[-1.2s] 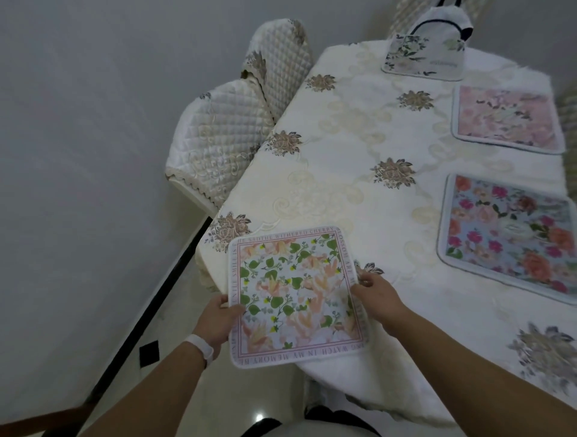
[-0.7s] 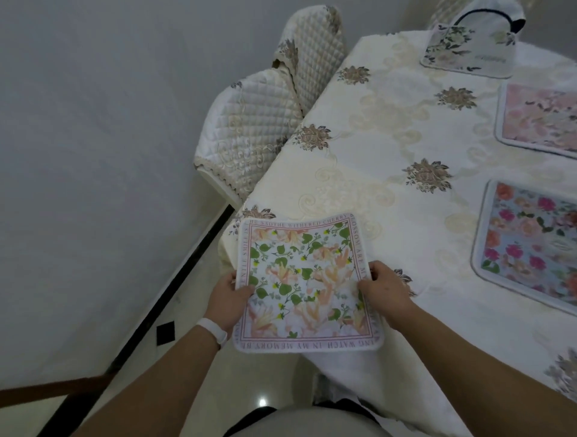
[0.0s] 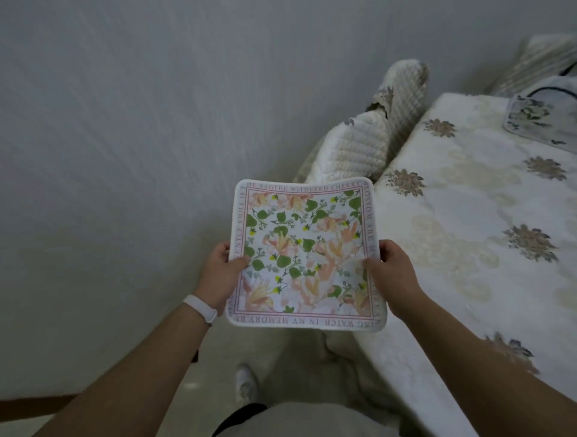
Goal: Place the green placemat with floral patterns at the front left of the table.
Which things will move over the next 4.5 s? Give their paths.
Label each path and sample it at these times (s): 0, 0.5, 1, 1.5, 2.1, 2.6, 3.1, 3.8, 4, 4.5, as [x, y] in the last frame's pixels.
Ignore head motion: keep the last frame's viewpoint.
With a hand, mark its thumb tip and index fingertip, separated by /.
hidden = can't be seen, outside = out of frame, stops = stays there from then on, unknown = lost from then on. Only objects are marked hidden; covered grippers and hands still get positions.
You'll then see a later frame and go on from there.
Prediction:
green leaf and peach floral placemat: [307, 254] [241, 189] [264, 133] [319, 92] [396, 82] [430, 82] [442, 92] [467, 84] [465, 97] [457, 126]
left hand: [248, 258]/[245, 251] [188, 187]/[186, 178] [222, 130]/[221, 123] [281, 86]/[281, 78] [374, 65]/[376, 59] [416, 61]/[422, 57] [433, 70]/[436, 71] [467, 71]/[470, 71] [470, 82]/[473, 83] [463, 110]/[467, 112]
right hand: [367, 261]/[364, 252] [300, 198]/[299, 188] [307, 141]/[309, 133] [358, 105]/[360, 97] [421, 105]/[425, 101] [449, 106]/[456, 100] [459, 112]/[465, 107] [467, 100]/[472, 97] [460, 115]/[465, 112] [449, 143]/[455, 141]

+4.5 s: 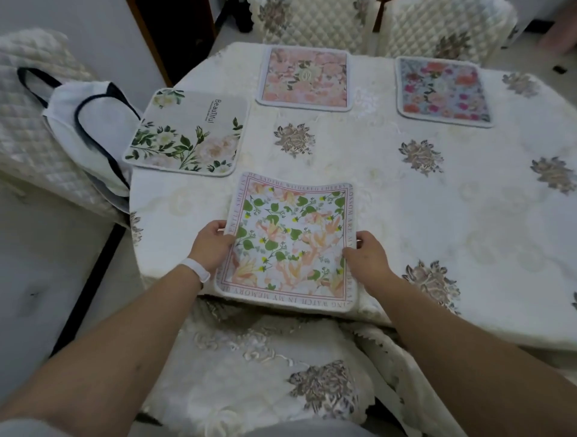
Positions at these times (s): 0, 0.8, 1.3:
left hand: [233, 236]/[236, 229] [244, 295]/[228, 248] [240, 295]/[227, 250]
right hand: [345, 247]/[345, 240] [326, 308]/[341, 260] [324, 307]/[340, 260]

